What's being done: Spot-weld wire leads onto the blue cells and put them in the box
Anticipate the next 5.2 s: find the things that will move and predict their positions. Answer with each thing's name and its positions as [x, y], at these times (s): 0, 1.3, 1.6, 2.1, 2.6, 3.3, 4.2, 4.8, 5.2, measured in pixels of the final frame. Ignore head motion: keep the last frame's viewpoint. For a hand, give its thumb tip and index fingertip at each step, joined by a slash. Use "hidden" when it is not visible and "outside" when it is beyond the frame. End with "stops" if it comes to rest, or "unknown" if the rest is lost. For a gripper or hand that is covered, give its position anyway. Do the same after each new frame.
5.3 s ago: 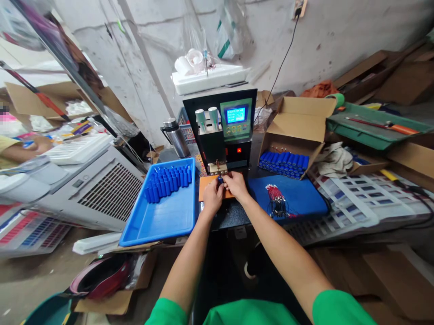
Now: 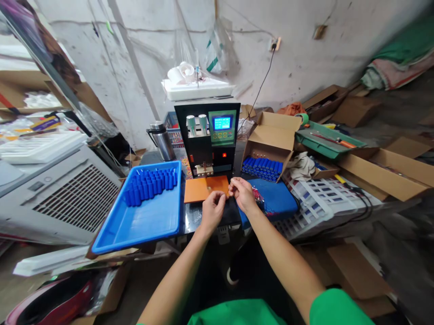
blue cylindrical battery cell: hidden hidden [158, 194] [205, 184] stops
red and black wire lead: [229, 192] [211, 195] [213, 191] [216, 187] [212, 180] [211, 179] [211, 178] [211, 180] [212, 183]
left hand: [226, 195]/[227, 197] [144, 208]/[140, 200] [165, 195]/[162, 190] [212, 185]/[210, 184] [211, 185]/[210, 182] [210, 185]/[210, 181] [210, 184]/[210, 180] [210, 184]/[210, 181] [211, 185]/[210, 183]
right hand: [231, 179]/[232, 182] [211, 192]/[215, 195] [213, 187]/[216, 191] [216, 184]/[218, 187] [214, 177]/[215, 180] [210, 177]/[210, 180] [209, 177]/[210, 180] [211, 181]/[212, 183] [212, 183]/[216, 189]

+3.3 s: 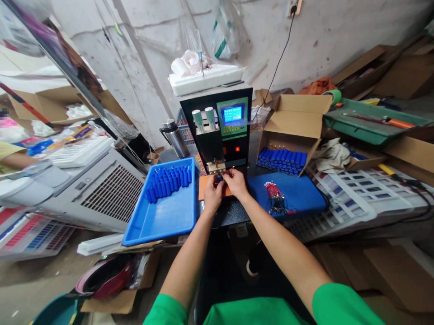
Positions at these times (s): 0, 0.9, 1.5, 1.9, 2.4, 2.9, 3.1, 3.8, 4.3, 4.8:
red and black wire lead: [223, 174] [224, 173] [224, 175] [225, 179] [229, 183] [222, 187] [223, 185] [234, 179] [230, 178] [228, 178]
left hand: [223, 180]/[222, 176] [223, 180]/[223, 175] [223, 180]/[223, 177] [224, 180]/[223, 179] [215, 188]/[216, 186] [222, 189]/[223, 191] [223, 187]/[224, 188] [225, 187]/[225, 179] [226, 180]/[224, 180] [224, 182]/[224, 180]
right hand: [222, 172]/[223, 176] [222, 173]/[222, 175] [224, 176]/[225, 178] [225, 178]/[229, 184] [227, 178]/[231, 184] [224, 185]/[226, 186] [224, 185]/[226, 186] [232, 174]/[234, 179] stops

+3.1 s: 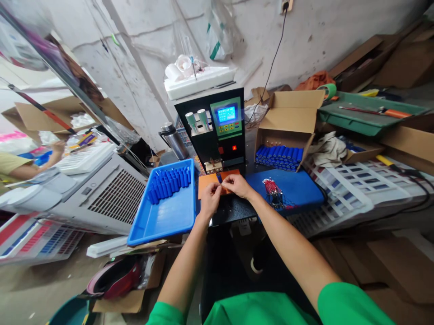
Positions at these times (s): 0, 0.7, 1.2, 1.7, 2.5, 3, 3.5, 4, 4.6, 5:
blue cylindrical battery cell: [219, 178] [219, 185] [217, 178] [216, 179] [217, 178] [217, 178] [218, 178] [217, 179] [260, 153] [264, 147]
red and black wire lead: [221, 184] [231, 177] [227, 177] [225, 177] hidden hidden [221, 174] hidden hidden hidden
left hand: [221, 186]/[222, 187] [223, 186]/[223, 178] stops
right hand: [222, 184]/[224, 185] [229, 173]/[232, 177] stops

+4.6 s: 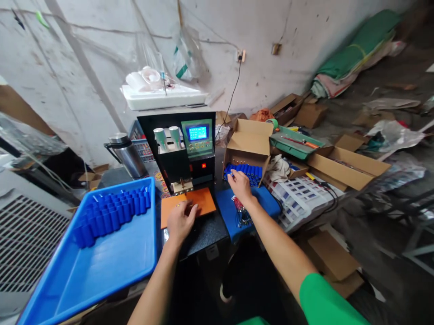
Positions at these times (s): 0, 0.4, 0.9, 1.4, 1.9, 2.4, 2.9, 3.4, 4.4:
blue cylindrical battery cell: [232, 174] [234, 168] [234, 166] hidden hidden hidden hidden hidden hidden
red and black wire lead: hidden hidden hidden [237, 195] [245, 189] [232, 198] [195, 215] [192, 216] [199, 207]
left hand: [196, 205]/[192, 203] [195, 206]/[193, 203] [196, 205]/[193, 203] [195, 204]/[193, 202] [196, 204]/[193, 201] [220, 208]/[218, 205] [198, 218]/[198, 224] [139, 229]/[142, 217] [186, 208]/[182, 201]
right hand: [229, 175]/[229, 170] [234, 172]/[234, 171] [233, 172]/[234, 169] [237, 194]/[240, 194] [243, 180]/[246, 186] [234, 180]/[235, 186] [198, 216]/[200, 214] [192, 214]/[195, 216] [201, 202]/[202, 206]

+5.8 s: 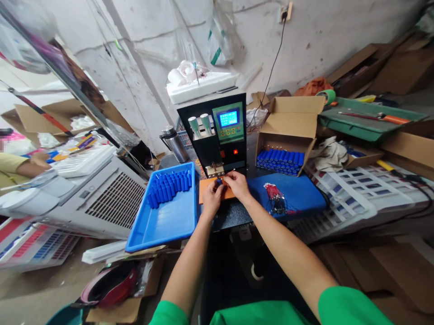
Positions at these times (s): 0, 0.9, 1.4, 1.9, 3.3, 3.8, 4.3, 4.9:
red and black wire lead: [223, 178] [222, 177] [223, 177] [225, 182] [228, 179] [228, 172] [233, 176] [224, 179]
right hand: [224, 176]/[224, 179] [220, 176]/[221, 179] [222, 177]/[223, 179] [226, 181]/[230, 187] [227, 178]/[228, 181] [227, 171]/[230, 172] [229, 173]/[230, 178] [224, 176]/[225, 180]

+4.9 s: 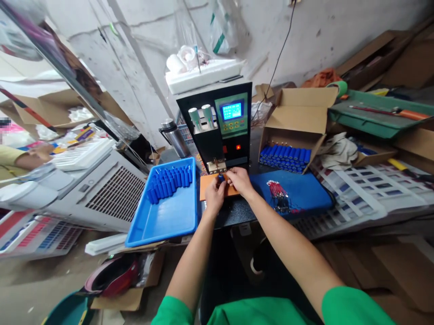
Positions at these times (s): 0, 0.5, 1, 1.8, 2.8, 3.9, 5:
blue cylindrical battery cell: [220, 179] [220, 179] [221, 180] [220, 180] [223, 182] [230, 184] [264, 144]
left hand: [225, 181]/[225, 177] [225, 181]/[224, 176] [224, 181]/[225, 178] [224, 182]/[224, 176] [224, 185]/[224, 180] [227, 185]/[229, 181] [265, 147]/[266, 139]
right hand: [226, 172]/[227, 177] [224, 173]/[224, 176] [222, 173]/[223, 177] [221, 173]/[223, 176] [225, 187]/[226, 185] [229, 184]/[229, 185] [295, 234]/[291, 233]

